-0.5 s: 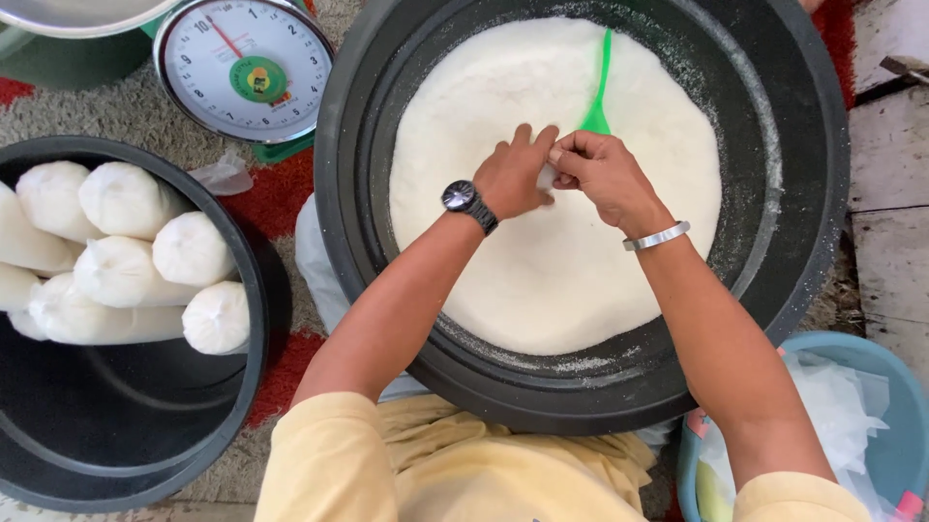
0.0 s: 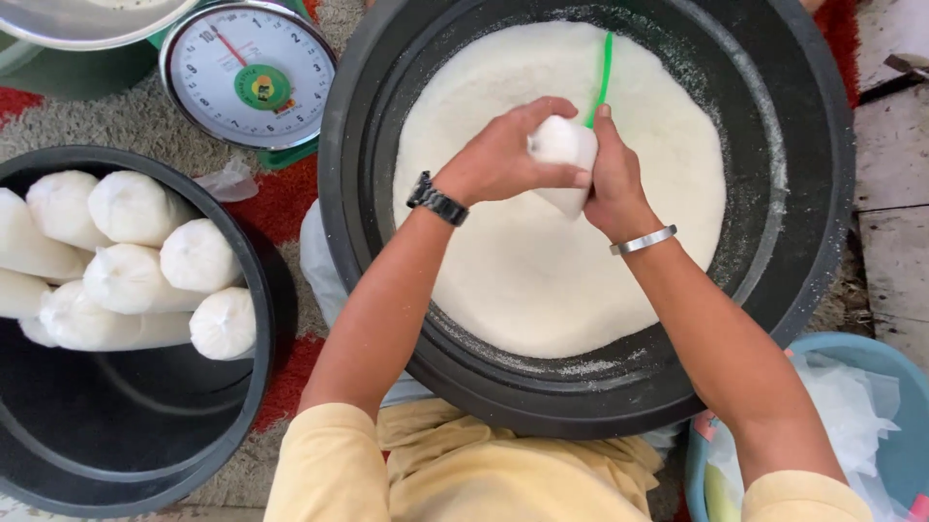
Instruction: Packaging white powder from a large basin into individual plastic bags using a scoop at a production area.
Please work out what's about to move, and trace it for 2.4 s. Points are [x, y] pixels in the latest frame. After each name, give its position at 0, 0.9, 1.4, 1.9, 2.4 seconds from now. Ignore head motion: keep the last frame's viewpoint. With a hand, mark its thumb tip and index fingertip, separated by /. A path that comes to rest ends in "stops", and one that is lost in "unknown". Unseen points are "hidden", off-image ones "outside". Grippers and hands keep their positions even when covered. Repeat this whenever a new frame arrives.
plastic bag filled with white powder: [565, 160] [558, 163] [581, 165] [605, 143] [531, 87]
left hand: [573, 182]/[566, 116] [526, 79]/[538, 87] [541, 85]/[548, 57] [614, 201]/[610, 73] [555, 140]/[509, 31]
right hand: [612, 110]/[573, 126] [602, 101]/[556, 110] [603, 98]/[543, 119] [595, 117]/[568, 132] [585, 143]/[578, 167]

